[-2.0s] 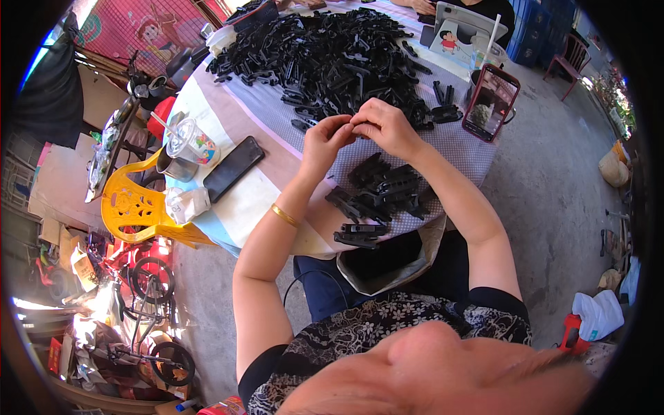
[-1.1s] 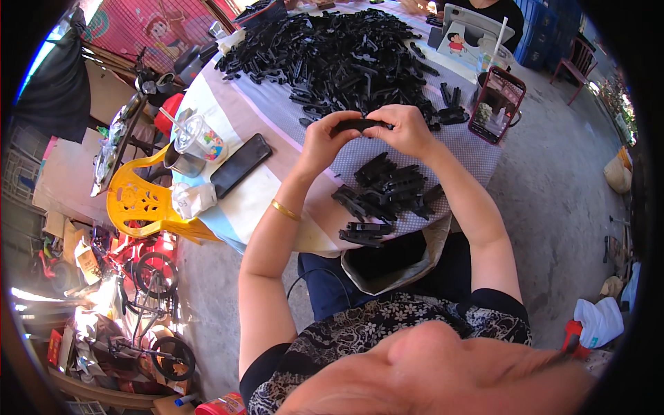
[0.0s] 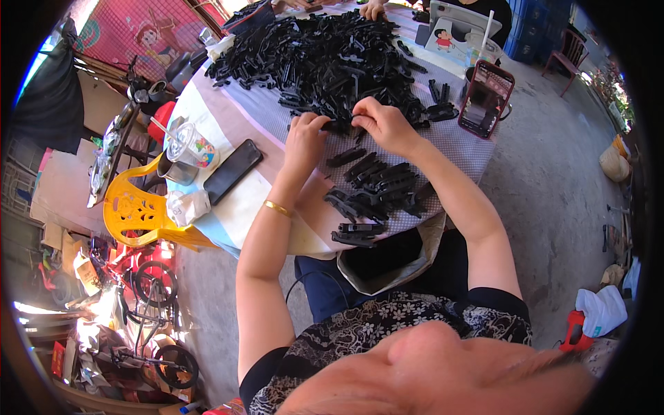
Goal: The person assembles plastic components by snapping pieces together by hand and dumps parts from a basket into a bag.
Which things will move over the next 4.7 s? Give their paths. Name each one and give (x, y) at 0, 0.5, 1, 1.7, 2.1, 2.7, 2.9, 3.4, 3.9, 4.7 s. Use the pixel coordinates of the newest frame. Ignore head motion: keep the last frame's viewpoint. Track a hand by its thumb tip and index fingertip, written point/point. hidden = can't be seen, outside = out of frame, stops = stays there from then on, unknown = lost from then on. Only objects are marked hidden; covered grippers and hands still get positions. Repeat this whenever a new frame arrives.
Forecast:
black plastic clip: (332, 126) (341, 122) (341, 126) (343, 124) (347, 124) (354, 122) (365, 120) (357, 121) stops
left hand: (322, 133)/(328, 118) (340, 127)/(339, 119) (341, 128)/(341, 117) (342, 129)/(337, 115) (341, 129)/(337, 114) (217, 146)/(242, 84) (158, 372)/(171, 143) outside/(95, 332) outside/(92, 321) outside/(189, 363)

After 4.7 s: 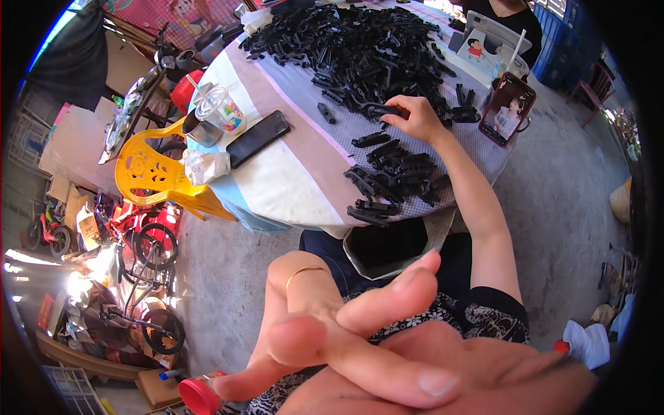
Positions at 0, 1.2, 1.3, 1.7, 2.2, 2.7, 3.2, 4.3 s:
black plastic clip: (387, 111) (384, 144) (385, 151) (385, 150) (385, 150) (385, 150) (385, 150) hidden
black plastic clip: (327, 113) (327, 113) (328, 114) (332, 117) (343, 111) (370, 110) (371, 110) (386, 138)
left hand: (209, 378)/(213, 271) (325, 143)/(305, 121) (339, 97)/(326, 77) (335, 96)/(321, 103) (337, 116)/(335, 107) (373, 116)/(375, 101) (374, 119)/(375, 102) (387, 142)/(389, 130)
right hand: (384, 118)/(388, 106) (389, 148)/(384, 140) (393, 152)/(390, 146) (400, 120)/(387, 110) (391, 111)/(385, 96) (388, 112)/(385, 106) (386, 116)/(383, 105) (424, 116)/(440, 112)

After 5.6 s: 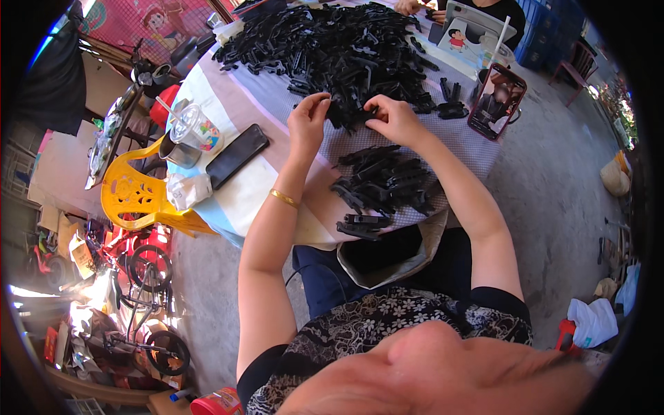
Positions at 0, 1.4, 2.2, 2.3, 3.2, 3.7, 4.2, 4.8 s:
black plastic clip: (365, 115) (350, 111) (358, 119) (357, 118) (360, 118) (370, 159) hidden hidden
left hand: (326, 100)/(327, 97) (352, 122)/(345, 100) (349, 124)/(350, 105) (350, 124)/(350, 104) (355, 129)/(355, 112) (367, 157)/(372, 146) (355, 143)/(365, 131) (351, 119)/(356, 108)
right hand: (369, 119)/(368, 108) (362, 118)/(367, 106) (363, 126)/(367, 110) (363, 126)/(367, 110) (364, 128)/(364, 111) (384, 103)/(381, 96) (373, 127)/(367, 108) (363, 121)/(363, 109)

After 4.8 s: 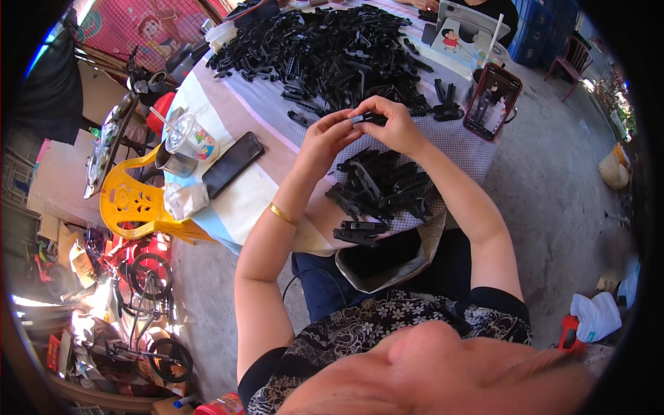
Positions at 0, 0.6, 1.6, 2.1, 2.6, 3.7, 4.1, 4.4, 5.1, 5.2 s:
black plastic clip: (366, 119) (353, 123) (354, 126) (356, 134) hidden hidden hidden hidden hidden hidden
black plastic clip: (299, 118) (299, 118) (299, 118) (299, 118) (306, 120) (349, 125) (355, 124) (354, 125) (351, 136) (358, 156)
left hand: (346, 124)/(351, 113) (348, 132)/(344, 113) (353, 132)/(351, 117) (354, 140)/(357, 125) (314, 125)/(321, 112) (351, 130)/(347, 114) (349, 133)/(349, 114) (350, 133)/(349, 114) (352, 147)/(355, 129) (360, 167)/(365, 149)
right hand: (358, 126)/(358, 114) (359, 135)/(356, 115) (362, 133)/(362, 116) (376, 110)/(374, 105) (382, 137)/(373, 124) (362, 129)/(357, 119) (360, 134)/(358, 115) (362, 135)/(358, 114) (366, 113)/(356, 112) (359, 115)/(349, 119)

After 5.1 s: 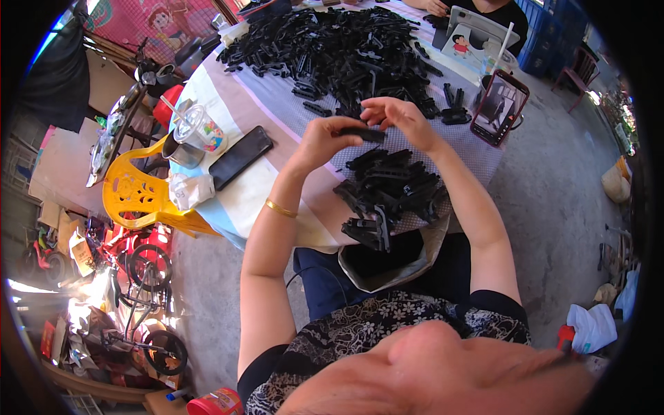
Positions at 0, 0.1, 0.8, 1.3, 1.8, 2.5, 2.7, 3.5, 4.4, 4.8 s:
black plastic clip: (362, 134) (369, 153) hidden hidden hidden hidden hidden hidden hidden hidden
black plastic clip: (316, 109) (316, 109) (328, 119) (355, 119) (359, 121) (360, 118) (363, 120) (360, 126) hidden hidden
bunch of assembled black clips: (388, 189) (388, 189) (388, 189) (388, 189) (388, 189) (388, 189) (388, 189) (388, 189) (389, 193) (399, 222)
left hand: (362, 145)/(365, 128) (369, 165)/(375, 148) (323, 123)/(330, 112) (344, 110)/(351, 112) (350, 117)/(347, 118) (355, 127)/(350, 109) (355, 128)/(352, 113) (357, 132)/(358, 119) (387, 160)/(390, 144) (408, 214)/(404, 176)
right hand: (378, 113)/(368, 111) (371, 114)/(359, 118) (365, 139)/(363, 132) (369, 121)/(359, 113) (371, 123)/(361, 115) (366, 129)/(367, 109) (366, 132)/(368, 112) (377, 128)/(373, 116) (409, 196)/(410, 173) (412, 233)/(420, 208)

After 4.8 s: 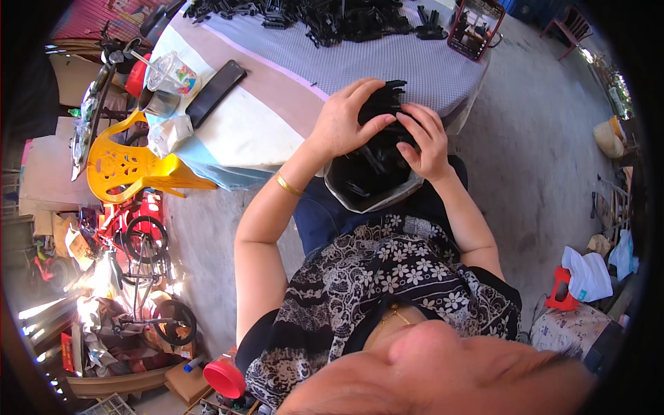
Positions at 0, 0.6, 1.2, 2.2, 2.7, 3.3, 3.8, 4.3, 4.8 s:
bunch of loose black plastic parts: hidden hidden (342, 14) (337, 28) (335, 50) (344, 45) (331, 48) (332, 31) (332, 31)
black plastic clip: hidden hidden hidden hidden hidden hidden (306, 42) (334, 50) (326, 47)
left hand: (389, 119)/(380, 83) (385, 188)/(384, 176) (380, 219)/(385, 203) (303, 3)/(296, 2) (313, 20)/(300, 17) (352, 56)/(351, 37) (313, 40)/(315, 30) (329, 65)/(339, 53) (326, 59)/(334, 47)
right hand: (396, 140)/(401, 114) (397, 183)/(400, 173) (404, 186)/(402, 178) (351, 9)/(373, 9) (332, 24)/(348, 28) (356, 5)/(356, 21) (345, 88)/(340, 59) (346, 51)/(345, 42) (355, 25)/(360, 21)

